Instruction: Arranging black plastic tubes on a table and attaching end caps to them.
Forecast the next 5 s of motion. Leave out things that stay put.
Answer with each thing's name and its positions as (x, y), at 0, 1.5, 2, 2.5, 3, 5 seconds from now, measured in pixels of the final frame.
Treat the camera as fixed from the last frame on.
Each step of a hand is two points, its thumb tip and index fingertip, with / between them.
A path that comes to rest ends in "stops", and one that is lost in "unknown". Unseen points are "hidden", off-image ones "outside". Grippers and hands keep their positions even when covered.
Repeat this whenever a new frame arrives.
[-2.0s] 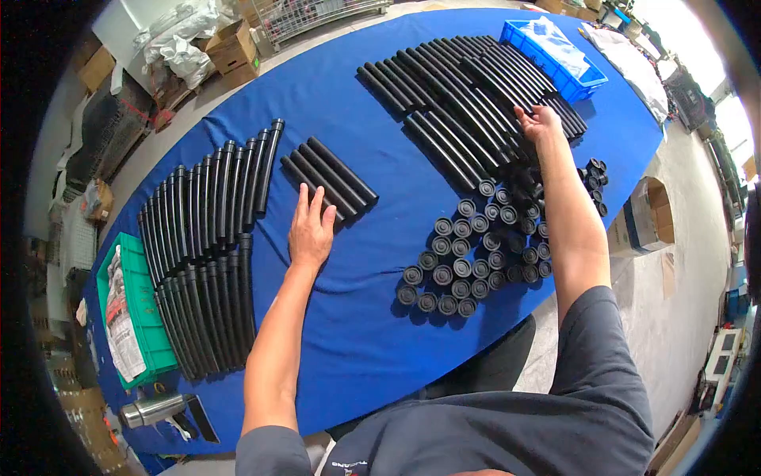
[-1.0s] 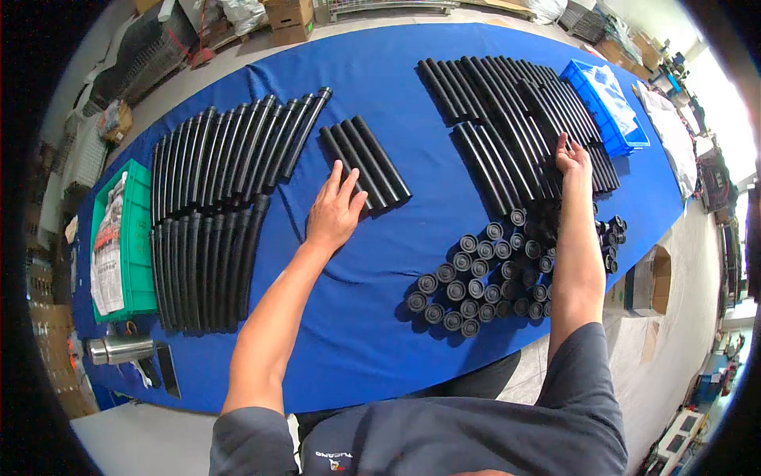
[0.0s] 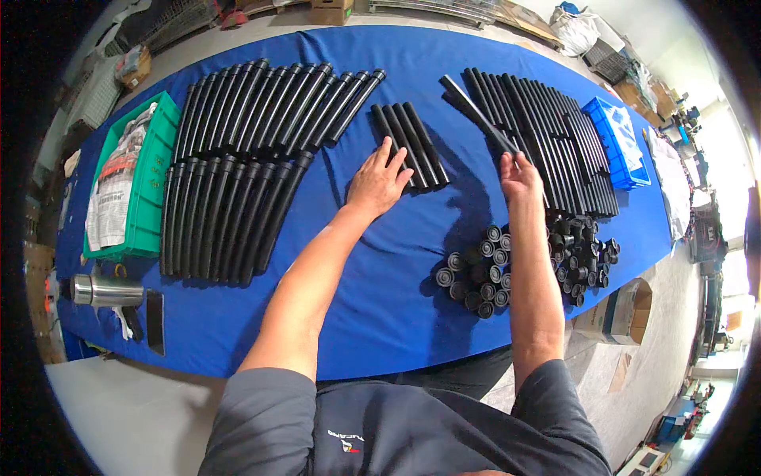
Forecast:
pair of black plastic tubes: (479, 117) (441, 145) stops
pair of black plastic tubes: hidden hidden (576, 153) (569, 144) (568, 140) (467, 140)
left hand: (409, 172)/(402, 148) (391, 169)/(388, 149) stops
right hand: (520, 152)/(513, 153) (564, 166)/(557, 162) (590, 180)/(583, 181) (589, 171)/(581, 173) (587, 165)/(578, 163) (489, 170)/(481, 170)

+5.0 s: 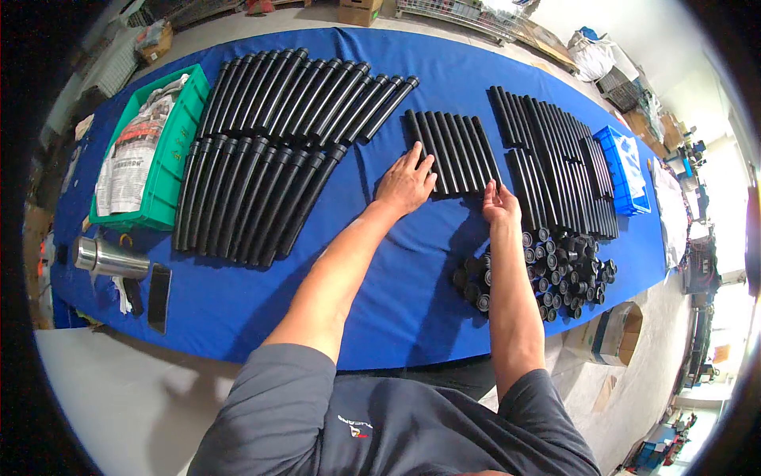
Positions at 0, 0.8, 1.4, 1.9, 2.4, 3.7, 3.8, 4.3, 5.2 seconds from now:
black plastic tube: (421, 152) (421, 152) (420, 154) (407, 168) (404, 191) (396, 277) (394, 271) (371, 285) (373, 289)
pair of black plastic tubes: (465, 154) (465, 154) (468, 158) (456, 171) (455, 185) stops
pair of black plastic tubes: (484, 154) (480, 155) (486, 159) (474, 173) (475, 187) (467, 188) stops
three black plastic tubes: (441, 152) (441, 152) (443, 156) (429, 169) (428, 187) stops
right hand: (502, 184)/(494, 183) (511, 182)/(506, 182) (482, 158)/(485, 148) (474, 177)/(478, 163) (476, 185)/(482, 172) (393, 307)/(408, 289) (398, 304)/(409, 291) (452, 282)/(468, 258) (421, 293)/(434, 264)

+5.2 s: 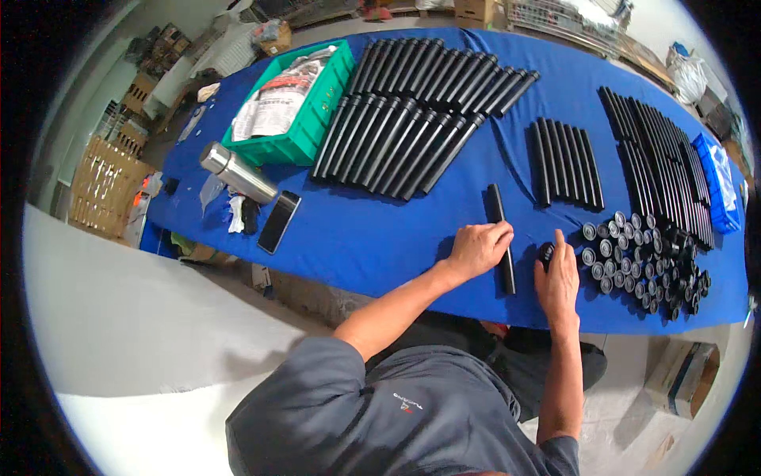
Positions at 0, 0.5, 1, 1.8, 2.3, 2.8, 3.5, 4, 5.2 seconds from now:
black plastic tube: (503, 239) (503, 241) (498, 244) (469, 291) (473, 285) (468, 258) (478, 281) (477, 286) (467, 258)
left hand: (511, 233)/(508, 231) (493, 228)/(504, 218) (493, 242)/(505, 237) (443, 293)/(449, 276) (450, 280)/(454, 269) (455, 255)/(461, 242) (457, 283)/(468, 265) (461, 294)/(468, 274) (480, 268)/(490, 254)
right hand: (542, 261)/(558, 231) (547, 289)/(563, 271) (549, 296)/(557, 280) (484, 307)/(491, 284) (490, 303)/(495, 283) (489, 306)/(502, 267) (487, 301)/(499, 271) (489, 306)/(496, 276) (502, 298)/(516, 268)

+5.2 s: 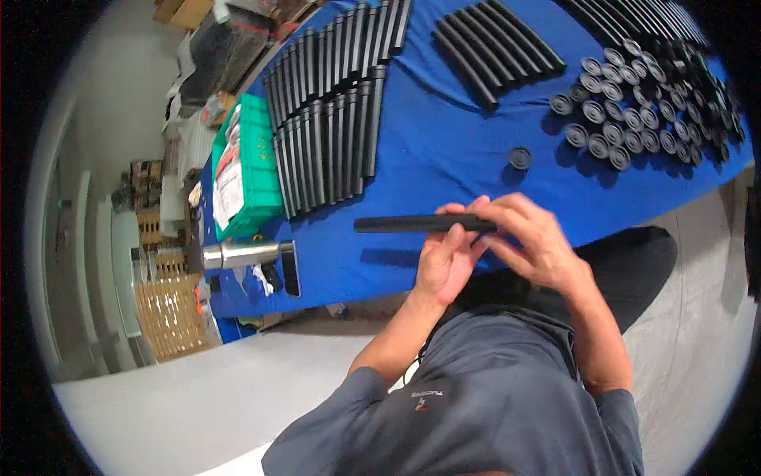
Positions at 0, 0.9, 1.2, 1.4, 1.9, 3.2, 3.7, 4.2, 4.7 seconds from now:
black plastic tube: (428, 224) (445, 168) (449, 170) (448, 172) (453, 164) (503, 150) (496, 157) (491, 153) (476, 144)
black round end cap: (520, 157) (527, 175) (533, 177) (532, 177) (534, 177) (580, 178) (556, 187) (549, 185) (543, 181)
left hand: (450, 225)/(457, 202) (481, 174)/(478, 155) (489, 176)/(487, 159) (492, 176)/(489, 160) (495, 172)/(493, 156) (493, 139)/(496, 138) (483, 145)/(485, 144) (477, 142)/(482, 138) (469, 136)/(466, 125)
right hand: (490, 244)/(485, 204) (521, 188)/(526, 162) (524, 190)/(527, 164) (523, 190)/(526, 166) (525, 187)/(528, 165) (551, 178)/(560, 158) (534, 188)/(541, 165) (528, 191)/(539, 164) (516, 176)/(528, 153)

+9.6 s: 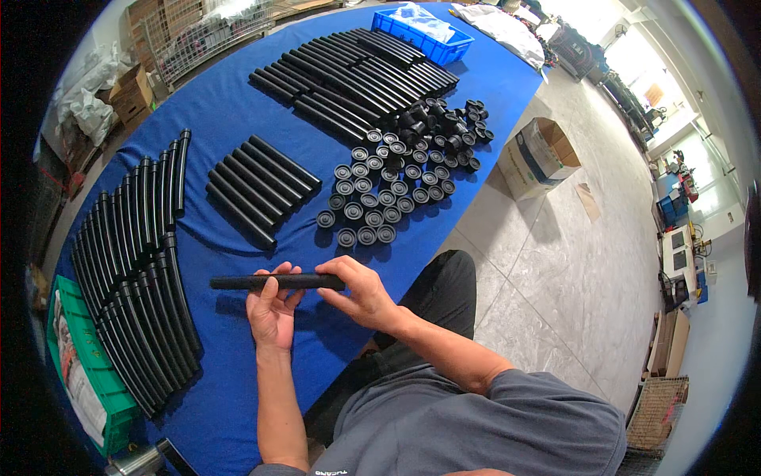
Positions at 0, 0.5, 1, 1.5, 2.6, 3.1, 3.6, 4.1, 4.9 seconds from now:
right hand: (320, 290)/(319, 265) (320, 298)/(317, 278) stops

